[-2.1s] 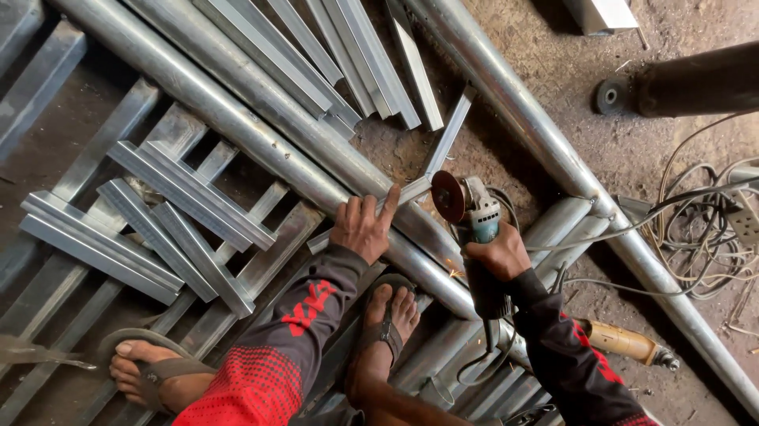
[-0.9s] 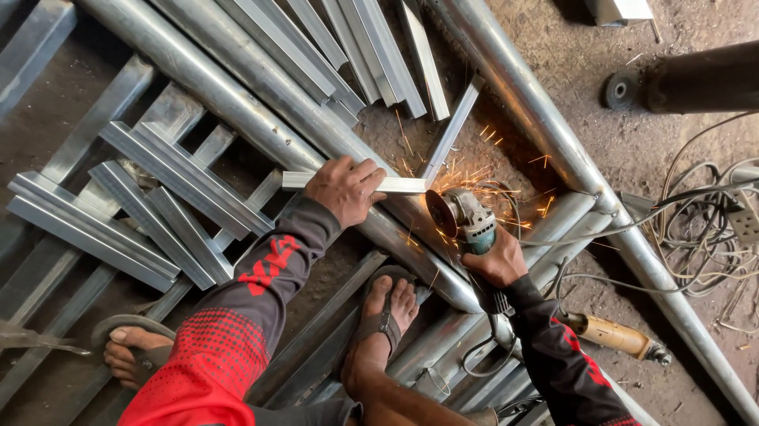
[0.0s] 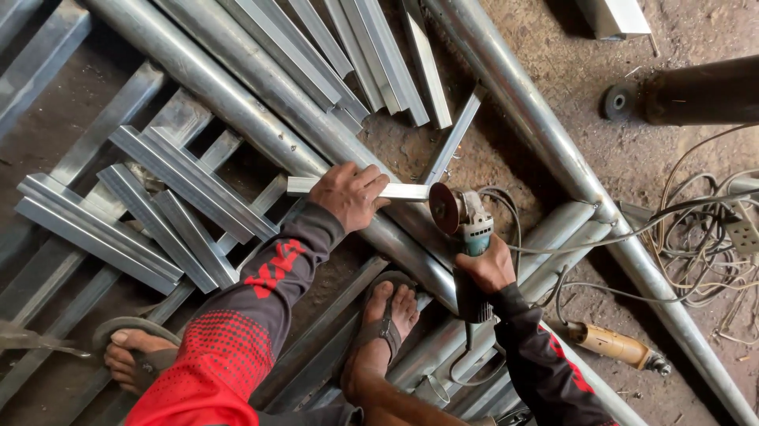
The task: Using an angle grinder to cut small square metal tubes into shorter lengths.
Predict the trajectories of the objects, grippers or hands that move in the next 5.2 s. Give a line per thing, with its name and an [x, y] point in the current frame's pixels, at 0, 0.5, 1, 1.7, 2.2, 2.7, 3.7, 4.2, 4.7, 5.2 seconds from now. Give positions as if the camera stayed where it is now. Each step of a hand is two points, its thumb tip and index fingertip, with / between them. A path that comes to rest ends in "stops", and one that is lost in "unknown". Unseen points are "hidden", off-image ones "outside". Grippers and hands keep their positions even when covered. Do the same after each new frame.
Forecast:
teal angle grinder: [473, 245] [471, 244] [470, 243] [472, 243] [470, 244] [472, 245] [474, 271] [473, 272] [476, 256] [495, 236]
short square metal tube: [358, 188] [357, 188] [358, 190] [359, 194] [357, 194] [358, 195] [319, 149] [290, 240] [305, 226] [275, 240]
left hand: [392, 200]/[380, 184] [391, 201]/[380, 184] [392, 202]/[381, 184] [388, 202]/[380, 184] [387, 202]/[380, 184] [387, 202]/[381, 185] [343, 168]/[331, 166] [383, 209]/[372, 242] [361, 202]/[362, 201] [353, 229]/[345, 187]
right hand: [452, 258]/[470, 252] [446, 257]/[465, 250] [448, 255]/[467, 247] [448, 256]/[468, 251] [445, 255]/[466, 247] [448, 259]/[466, 251] [455, 274]/[471, 271] [458, 283]/[464, 280] [457, 259]/[469, 255] [512, 240]/[513, 231]

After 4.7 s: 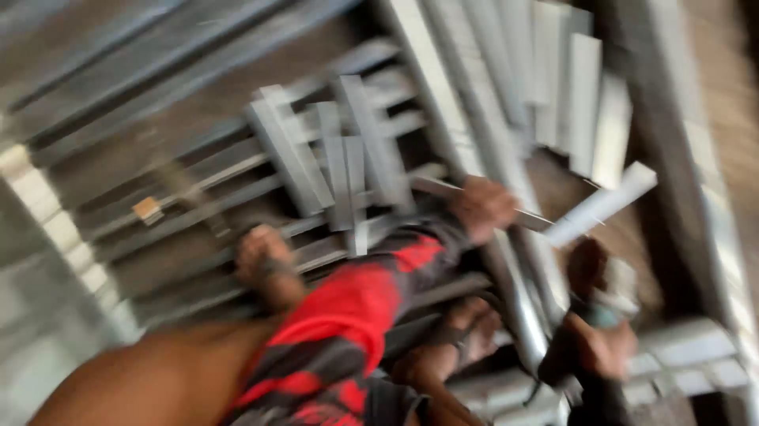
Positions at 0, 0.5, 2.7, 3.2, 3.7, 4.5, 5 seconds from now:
teal angle grinder: [589, 314] [609, 307] hidden hidden [570, 295] [593, 316] [599, 282]
short square metal tube: [484, 204] [469, 201] [429, 185] [429, 185] [429, 185] [494, 193] [515, 187]
left hand: [503, 213]/[507, 212] [487, 232]/[505, 192] unknown
right hand: [568, 307]/[580, 310] [627, 318]/[632, 311] unknown

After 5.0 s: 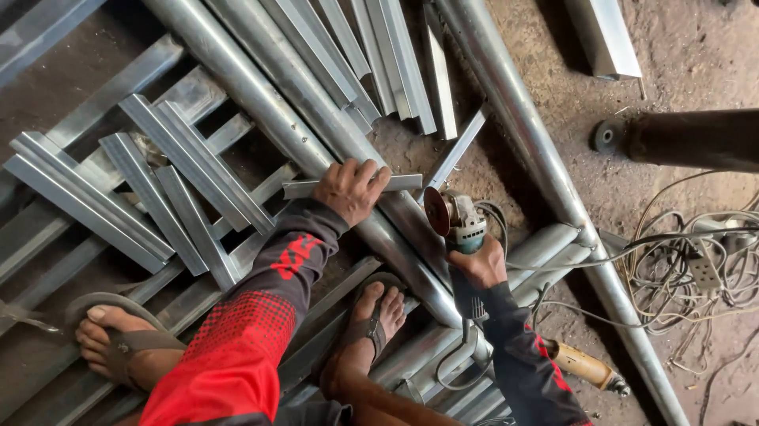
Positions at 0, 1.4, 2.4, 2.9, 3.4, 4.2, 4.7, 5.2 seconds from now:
teal angle grinder: [465, 241] [468, 227] [475, 231] [477, 226] [470, 219] [464, 207] [464, 208] [467, 201]
short square metal tube: [353, 186] [349, 184] [353, 186] [369, 196] stops
left hand: [379, 179]/[381, 174] [379, 175]/[378, 174] [380, 185]/[385, 172] [378, 199]/[373, 178] [384, 190]/[372, 193] [379, 187]/[373, 189] [382, 188]/[374, 192] [380, 180]/[372, 192]
right hand: [444, 252]/[465, 249] [444, 242]/[464, 231] [456, 243]/[474, 240] [450, 236]/[467, 231] [442, 227]/[461, 222] [439, 219]/[459, 214] stops

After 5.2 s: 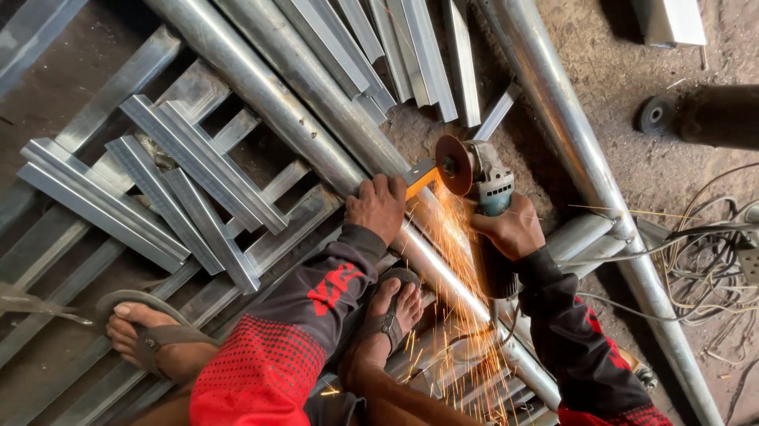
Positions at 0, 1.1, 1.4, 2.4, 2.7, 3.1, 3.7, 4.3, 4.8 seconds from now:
teal angle grinder: [490, 201] [491, 205] [497, 212] [481, 252] [481, 251] [473, 251] stops
short square metal tube: [385, 198] [384, 196] [384, 200] [362, 182] stops
left hand: [394, 178]/[385, 191] [393, 185]/[386, 188] [393, 189]/[392, 188] [394, 190]/[398, 173] stops
right hand: [458, 218]/[481, 215] [450, 219]/[479, 215] [471, 224]/[493, 222] [455, 264]/[474, 255] [454, 264]/[472, 255] [444, 263]/[466, 253] [451, 256]/[467, 254] [447, 255]/[465, 249] [447, 256]/[467, 256]

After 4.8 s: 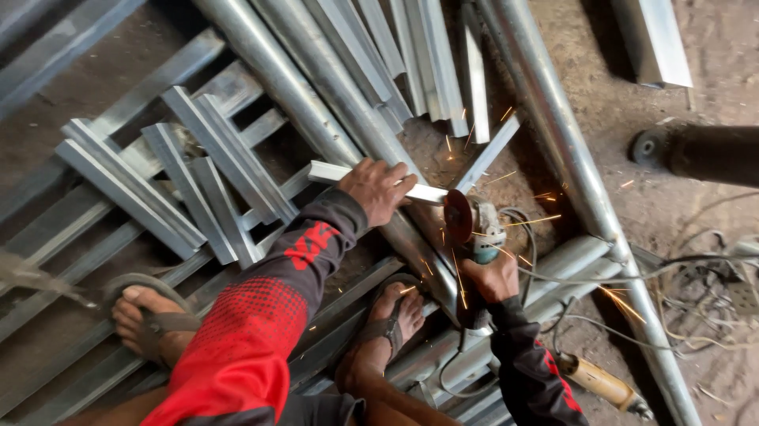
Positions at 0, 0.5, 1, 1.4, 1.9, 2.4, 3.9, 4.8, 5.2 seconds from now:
teal angle grinder: [480, 251] [494, 278] [501, 295] [482, 288] [500, 293] [500, 261] [506, 243] stops
short square metal tube: [378, 183] [377, 185] [433, 57] stops
short square metal tube: [219, 155] [219, 155] [219, 155] [215, 145] [411, 171] [396, 191] stops
short square metal tube: [247, 159] [247, 159] [247, 159] [256, 167] [265, 165] stops
left hand: [407, 197]/[414, 177] [384, 193]/[405, 182] [345, 90]/[281, 47] [257, 135]/[196, 125] [406, 178]/[407, 153] [422, 183]/[418, 185] [423, 179]/[414, 193] [420, 178]/[411, 196] [421, 180]/[415, 189]
right hand: [457, 259]/[475, 260] [479, 285]/[486, 283] [490, 306]/[487, 296] [467, 293]/[475, 291] [473, 299]/[492, 300] [478, 267]/[497, 266] [486, 253]/[505, 249] [480, 257]/[499, 253] [477, 255]/[497, 244]

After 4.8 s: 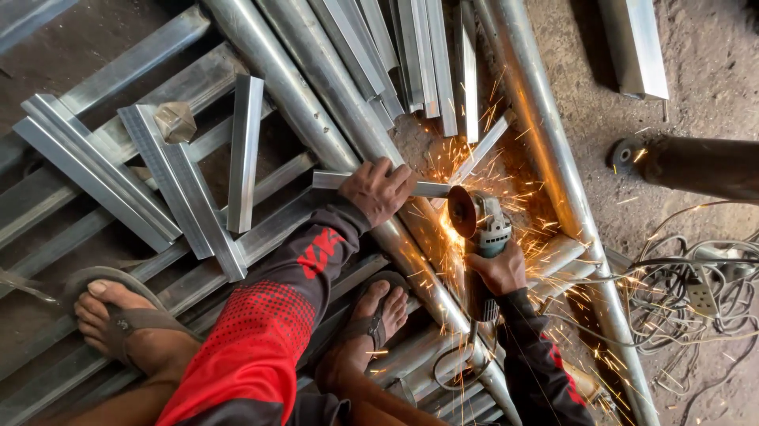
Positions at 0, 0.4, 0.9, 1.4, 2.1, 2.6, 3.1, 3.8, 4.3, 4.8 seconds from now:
teal angle grinder: [486, 243] [485, 243] [494, 255] [488, 233] [489, 225] [490, 223] [490, 223] [492, 222] [494, 223] [497, 246]
short square metal tube: [382, 185] [382, 185] [393, 196] stops
left hand: [404, 173]/[395, 192] [405, 175]/[399, 185] [397, 199]/[405, 177] [399, 192]/[406, 172] [402, 194]/[406, 172] [400, 195]/[404, 173] [407, 195]/[405, 173] [403, 200]/[405, 175] stops
right hand: [461, 255]/[479, 251] [458, 253]/[478, 243] [472, 261]/[487, 261] [462, 238]/[482, 235] [464, 232]/[482, 229] [461, 230]/[482, 229] [465, 229]/[483, 228] [459, 224]/[482, 227] [462, 220]/[483, 220] [474, 249]/[490, 250]

